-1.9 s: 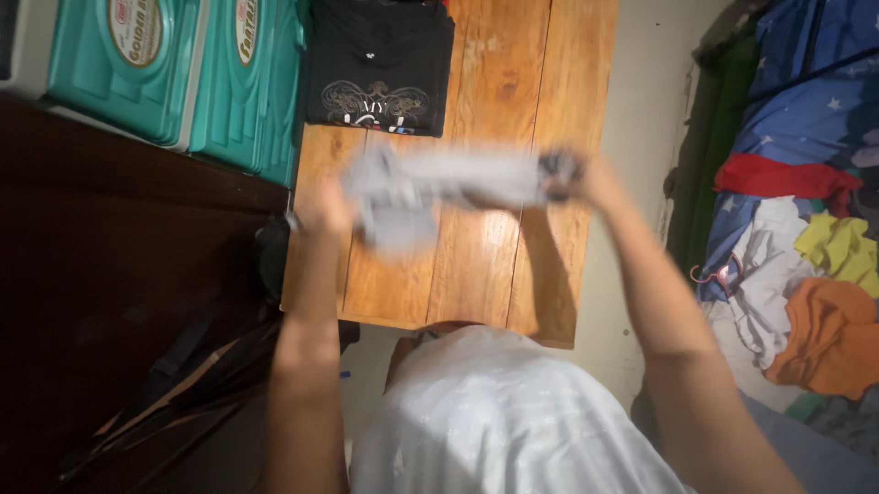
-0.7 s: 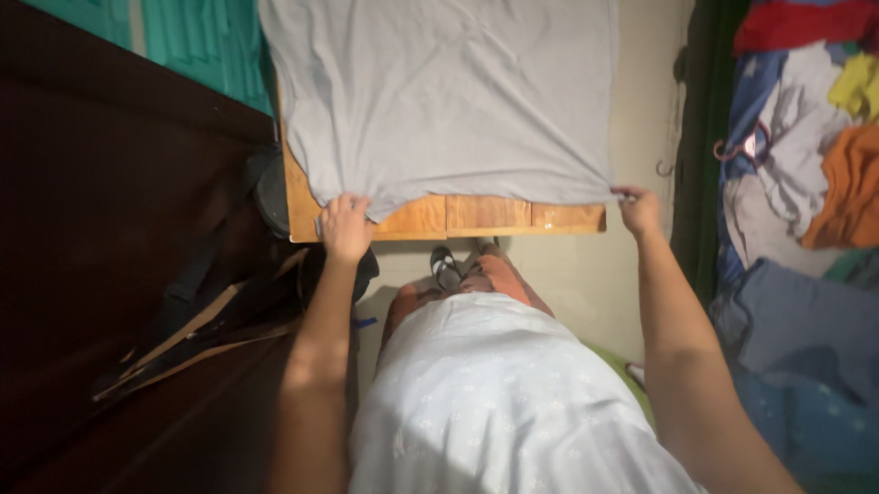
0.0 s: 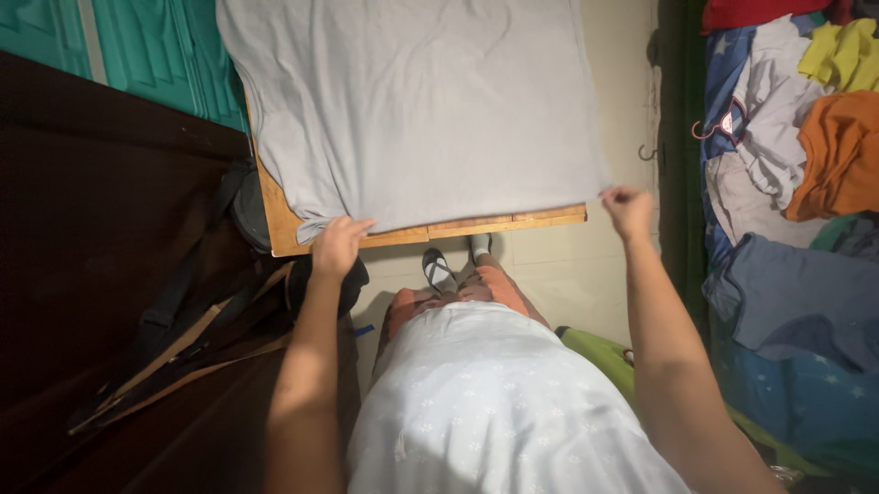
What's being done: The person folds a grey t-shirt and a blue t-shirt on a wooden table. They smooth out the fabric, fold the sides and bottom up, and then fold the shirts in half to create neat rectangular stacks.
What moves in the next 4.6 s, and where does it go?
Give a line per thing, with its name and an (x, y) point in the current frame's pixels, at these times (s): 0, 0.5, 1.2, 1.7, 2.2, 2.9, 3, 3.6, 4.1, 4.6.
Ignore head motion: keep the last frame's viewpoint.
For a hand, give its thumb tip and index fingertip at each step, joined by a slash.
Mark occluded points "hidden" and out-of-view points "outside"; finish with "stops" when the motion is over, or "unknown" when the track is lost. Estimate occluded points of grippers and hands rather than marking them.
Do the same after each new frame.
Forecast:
grey t-shirt: (419, 89) (428, 92) (428, 81) (436, 101) (429, 106) (425, 89) (423, 89) (416, 88) (392, 82) (376, 100)
left hand: (362, 230)/(370, 222) (348, 235)/(337, 211) (331, 239)/(327, 237) (343, 221)/(338, 226) (328, 260)/(325, 260) (304, 204)/(293, 185) (297, 216)/(283, 190) (306, 222)/(294, 226) (301, 242)/(278, 234) (368, 202)/(365, 180)
right hand: (607, 193)/(607, 192) (577, 192)/(582, 188) (488, 175)/(488, 166) (398, 237)/(383, 236) (421, 258)/(417, 252) (441, 197)/(438, 157) (441, 199)/(438, 159) (443, 207)/(444, 163) (461, 217)/(470, 176) (516, 171)/(532, 147)

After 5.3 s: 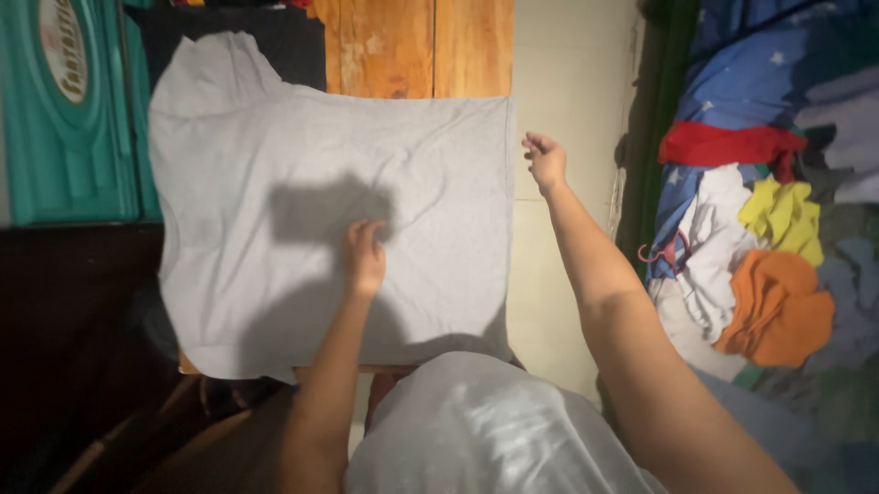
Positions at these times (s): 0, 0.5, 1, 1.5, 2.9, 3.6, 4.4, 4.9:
grey t-shirt: (343, 226) (362, 230) (362, 232) (367, 226) (339, 252) (327, 261) (327, 237) (328, 239)
left hand: (378, 245)/(381, 224) (366, 247)/(366, 227) (376, 264)/(366, 241) (389, 243)/(374, 215) (428, 328)/(418, 293) (337, 397)/(317, 355) (334, 321)/(329, 308) (410, 238)/(415, 224)
right hand: (531, 146)/(526, 136) (540, 116)/(535, 116) (540, 119)/(533, 120) (537, 118)/(536, 121) (500, 277)/(514, 274) (450, 345)/(471, 313) (490, 284)/(510, 270) (511, 208)/(505, 200)

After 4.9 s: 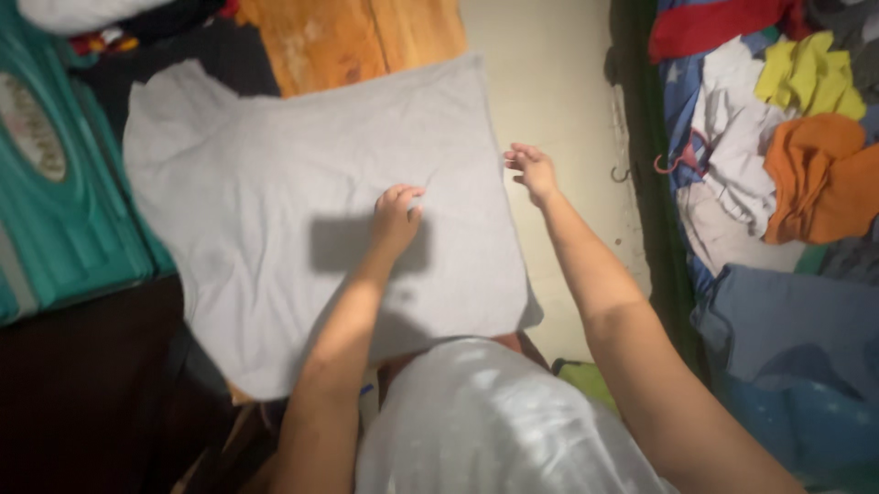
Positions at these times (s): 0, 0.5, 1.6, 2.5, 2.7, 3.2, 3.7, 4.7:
grey t-shirt: (336, 226) (344, 216) (350, 202) (342, 187) (343, 193) (339, 194) (345, 197) (335, 226)
left hand: (419, 208)/(420, 192) (448, 184)/(451, 167) (447, 255)/(444, 223) (390, 143)/(393, 130) (345, 91)/(347, 77) (337, 82)/(331, 81) (343, 84)/(330, 71) (405, 232)/(390, 193)
right hand: (519, 155)/(511, 148) (501, 141)/(497, 130) (508, 85)/(514, 69) (503, 40)/(500, 53) (486, 46)/(489, 53) (482, 51)/(487, 43) (497, 58)/(494, 46) (506, 188)/(511, 197)

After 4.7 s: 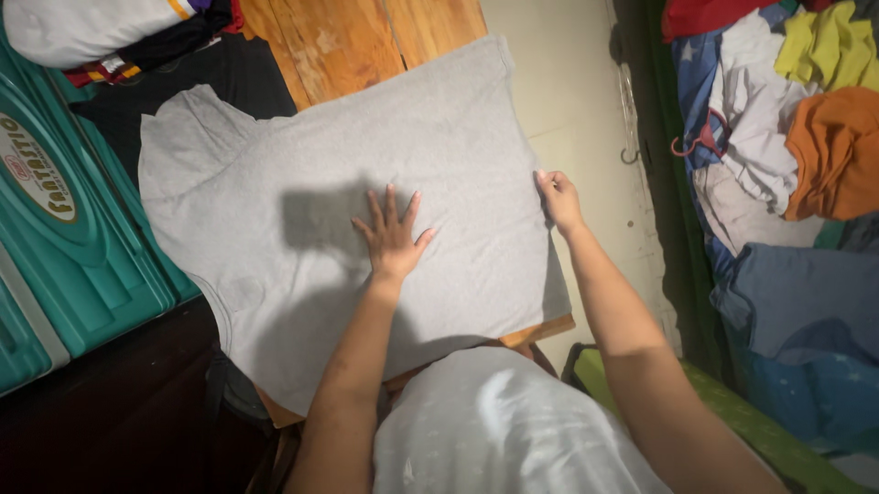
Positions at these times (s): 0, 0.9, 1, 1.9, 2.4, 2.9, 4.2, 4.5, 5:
grey t-shirt: (360, 236) (405, 232) (408, 229) (402, 242) (401, 222) (396, 234) (379, 235) (377, 195) (375, 217)
left hand: (433, 236)/(415, 196) (467, 346)/(461, 312) (469, 348)/(464, 314) (446, 374)/(428, 347) (416, 372)/(393, 343) (341, 370)/(316, 366) (257, 359)/(261, 341) (257, 301)/(240, 296) (245, 343)/(242, 346)
right hand: (537, 180)/(542, 189) (597, 272)/(610, 246) (601, 270)/(619, 242) (546, 295)/(558, 250) (512, 272)/(530, 232) (481, 338)/(479, 311) (571, 239)/(565, 230) (550, 206)/(562, 193) (589, 214)/(600, 215)

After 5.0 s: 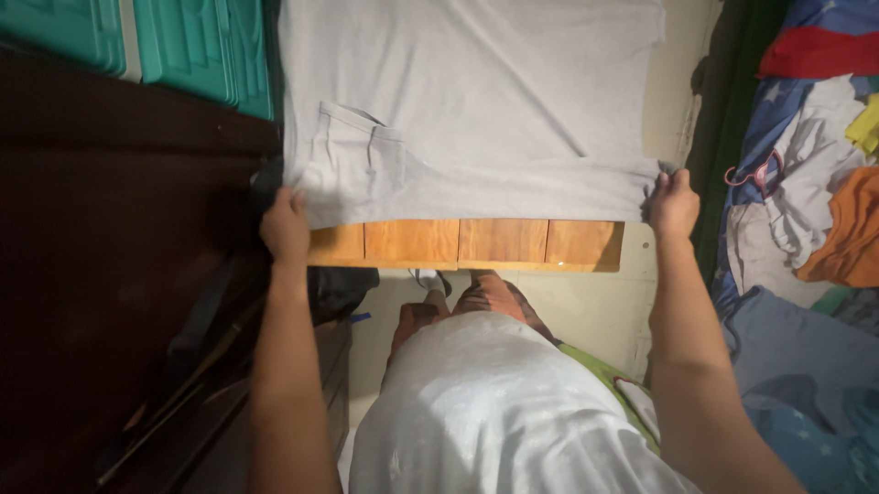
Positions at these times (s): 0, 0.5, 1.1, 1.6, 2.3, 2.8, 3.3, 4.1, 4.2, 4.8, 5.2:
grey t-shirt: (470, 110) (481, 153) (490, 153) (563, 155) (572, 159) (578, 159) (575, 140) (542, 139) (538, 135) (546, 128) (550, 142)
left hand: (301, 193)/(295, 197) (340, 245)/(318, 225) (441, 272)/(443, 239) (410, 271)/(398, 245) (450, 225)/(443, 220) (451, 226)/(443, 197) (443, 219)/(434, 190) (540, 93)/(553, 67) (548, 84)/(562, 57) (554, 64)/(553, 38) (458, 26)/(457, 29)
right hand: (660, 175)/(669, 181) (643, 233)/(652, 237) (693, 216)/(700, 214) (535, 195)/(539, 183) (516, 245)/(508, 239) (517, 228)/(510, 210) (575, 209)/(576, 192) (713, 81)/(711, 58) (709, 75)/(705, 51) (730, 47)/(732, 49) (750, 76)/(750, 78)

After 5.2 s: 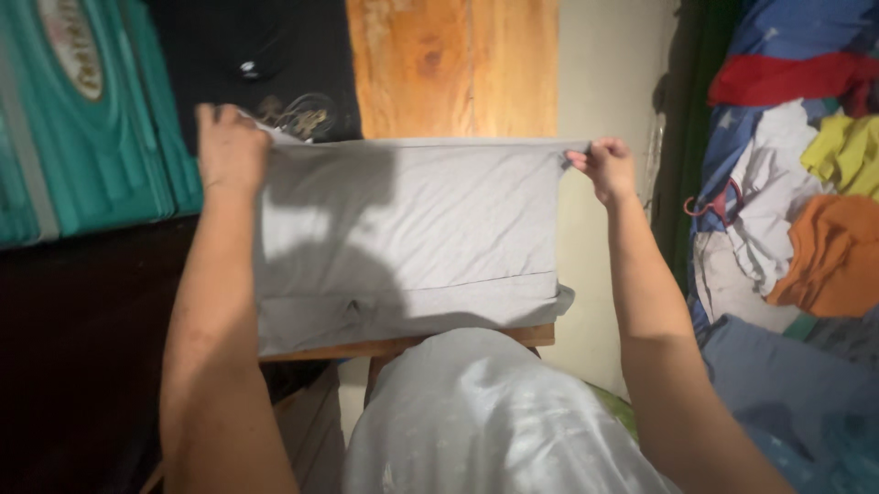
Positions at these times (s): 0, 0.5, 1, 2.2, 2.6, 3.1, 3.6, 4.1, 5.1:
grey t-shirt: (391, 240) (402, 284) (406, 273) (392, 270) (403, 272) (407, 250) (410, 241) (409, 242) (401, 240)
left hand: (260, 146)/(261, 149) (312, 329)/(312, 312) (273, 256)/(267, 243) (334, 235)/(333, 213) (251, 230)/(242, 222) (301, 267)/(294, 262) (329, 279)/(318, 277) (338, 287)/(328, 278) (338, 313)/(331, 296)
right hand: (596, 143)/(596, 144) (578, 216)/(599, 207) (567, 211)/(578, 202) (559, 184)/(562, 166) (550, 187)/(549, 179) (442, 224)/(436, 228) (371, 262)/(370, 256) (382, 260)/(379, 250) (393, 268)/(377, 263)

